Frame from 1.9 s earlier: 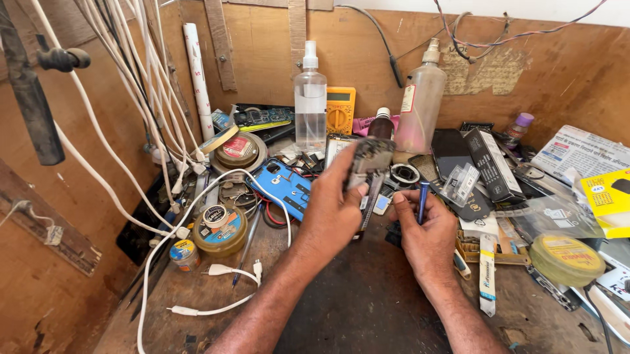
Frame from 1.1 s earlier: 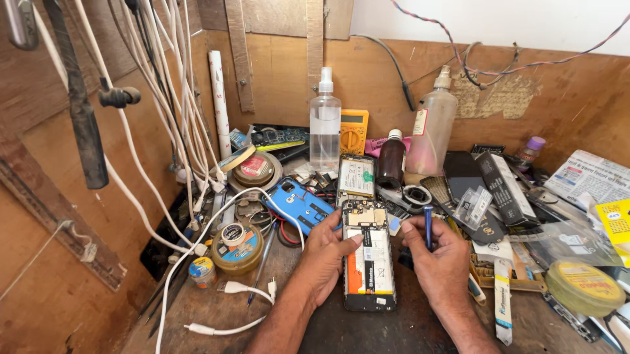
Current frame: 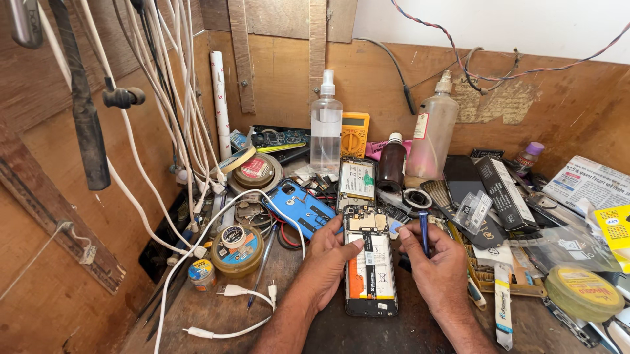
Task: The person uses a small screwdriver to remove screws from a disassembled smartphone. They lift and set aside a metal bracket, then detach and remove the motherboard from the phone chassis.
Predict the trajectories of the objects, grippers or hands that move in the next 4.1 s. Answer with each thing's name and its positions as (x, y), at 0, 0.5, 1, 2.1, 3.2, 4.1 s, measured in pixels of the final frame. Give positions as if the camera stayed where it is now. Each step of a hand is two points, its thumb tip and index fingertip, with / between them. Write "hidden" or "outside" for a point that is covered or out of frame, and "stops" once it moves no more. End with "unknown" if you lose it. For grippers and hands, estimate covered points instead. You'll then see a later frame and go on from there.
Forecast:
left hand: (363, 244)/(361, 215) (363, 246)/(347, 204) (365, 246)/(353, 204) stops

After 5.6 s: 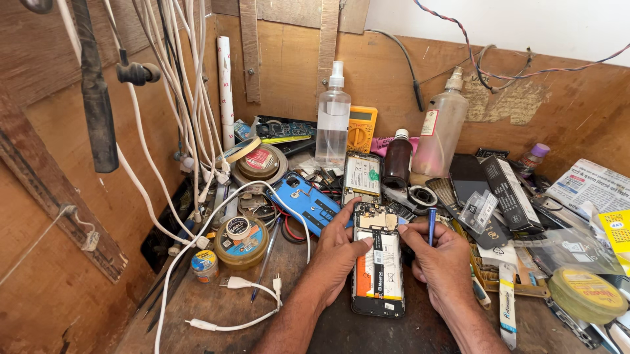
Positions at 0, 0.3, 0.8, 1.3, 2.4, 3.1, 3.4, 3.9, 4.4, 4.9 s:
small blue screwdriver: (431, 228) (431, 228) (436, 227) (413, 205) (410, 203) (416, 206) (417, 207) (438, 223) (412, 235) (412, 235)
left hand: (371, 243)/(359, 201) (371, 244)/(360, 200) (370, 243)/(360, 200) (372, 245)/(362, 201) (373, 246)/(362, 202) (373, 232)/(368, 207) (371, 227)/(379, 225) (368, 221)/(378, 228) stops
right hand: (405, 230)/(405, 231) (403, 230)/(404, 231) (417, 226)/(411, 227) (398, 208)/(394, 208) (393, 213)/(392, 203) (397, 217)/(392, 210) (398, 218)/(394, 211) (413, 220)/(418, 216) (393, 234)/(394, 231) (393, 233)/(396, 233)

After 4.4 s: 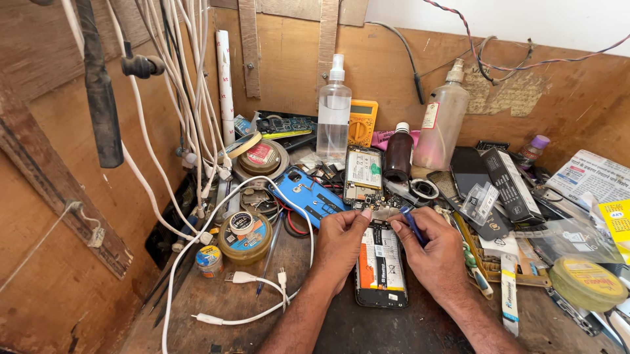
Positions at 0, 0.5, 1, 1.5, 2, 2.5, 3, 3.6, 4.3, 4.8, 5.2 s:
small blue screwdriver: (413, 227) (413, 227) (410, 229) (412, 223) (410, 228) (409, 223) (407, 222) (429, 221) (426, 218) (427, 215) (433, 220)
left hand: (368, 212)/(379, 223) (369, 211)/(380, 225) (369, 212)/(380, 225) (370, 212)/(380, 226) (369, 212)/(380, 224) (370, 213)/(380, 224) (370, 213)/(380, 226) (368, 212)/(378, 223) (367, 213)/(376, 222) (357, 203)/(367, 199) (357, 221)/(345, 202)
right hand: (394, 227)/(396, 224) (394, 226)/(397, 226) (393, 226)/(395, 222) (393, 222)/(393, 224) (390, 226)/(391, 222) (390, 221)/(392, 221) (390, 220)/(393, 220) (411, 221)/(409, 221) (408, 216)/(406, 208) (407, 216)/(407, 211) (411, 216)/(413, 209)

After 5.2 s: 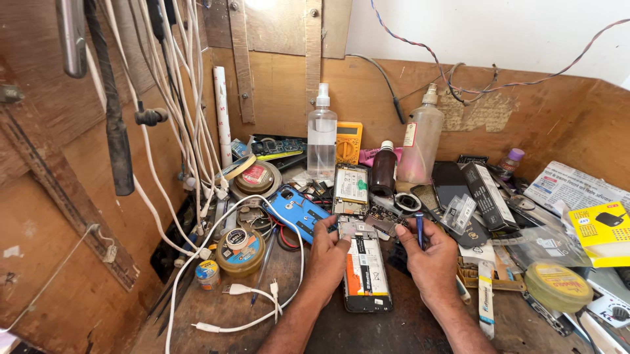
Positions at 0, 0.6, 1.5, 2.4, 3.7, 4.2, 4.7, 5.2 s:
opened smartphone with exposed battery: (364, 264) (374, 265) (385, 270) (377, 275) stops
small blue screwdriver: (420, 232) (426, 234) (425, 236) (405, 252) (408, 248) (414, 243) (416, 236) (431, 235)
phone motherboard: (384, 221) (387, 221) (387, 222) (369, 236) (376, 236) (373, 241) (377, 250) (385, 237)
left hand: (348, 235)/(338, 217) (357, 236)/(354, 217) (373, 246)/(370, 227) (349, 235)/(345, 215) (359, 237)/(356, 221) (355, 229)/(359, 213) (367, 232)/(368, 212) (371, 239)/(369, 219)
right hand: (400, 228)/(402, 222) (405, 229)/(409, 225) (405, 230)/(410, 227) (377, 260)/(386, 232) (372, 261)/(393, 226) (397, 236)/(396, 231) (395, 237)/(391, 237) (411, 232)/(406, 231)

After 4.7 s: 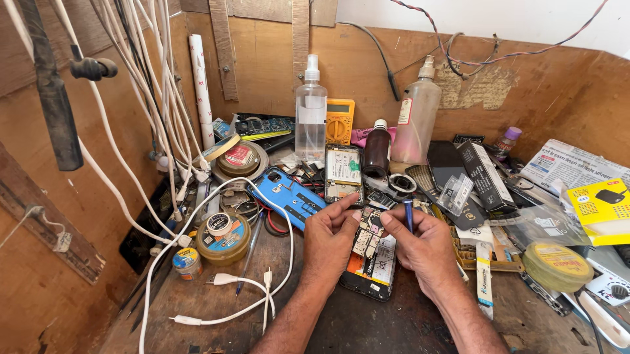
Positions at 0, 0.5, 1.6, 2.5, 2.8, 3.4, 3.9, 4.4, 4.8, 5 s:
small blue screwdriver: (409, 218) (425, 216) (422, 216) (422, 217) (422, 216) (415, 218) stops
phone motherboard: (369, 233) (378, 220) stops
left hand: (359, 214)/(360, 194) (363, 222)/(361, 202) (349, 215)/(346, 197) (348, 215)/(348, 198) (350, 215)/(348, 198) (356, 218)/(355, 199) stops
right hand: (388, 219)/(384, 220) (405, 214)/(400, 213) (401, 216)/(394, 216) (401, 215)/(395, 215) (402, 216)/(395, 215) (389, 220)/(391, 216) (387, 223)/(390, 219) (390, 220)/(389, 219) (397, 217)/(391, 217) (397, 216)/(391, 217)

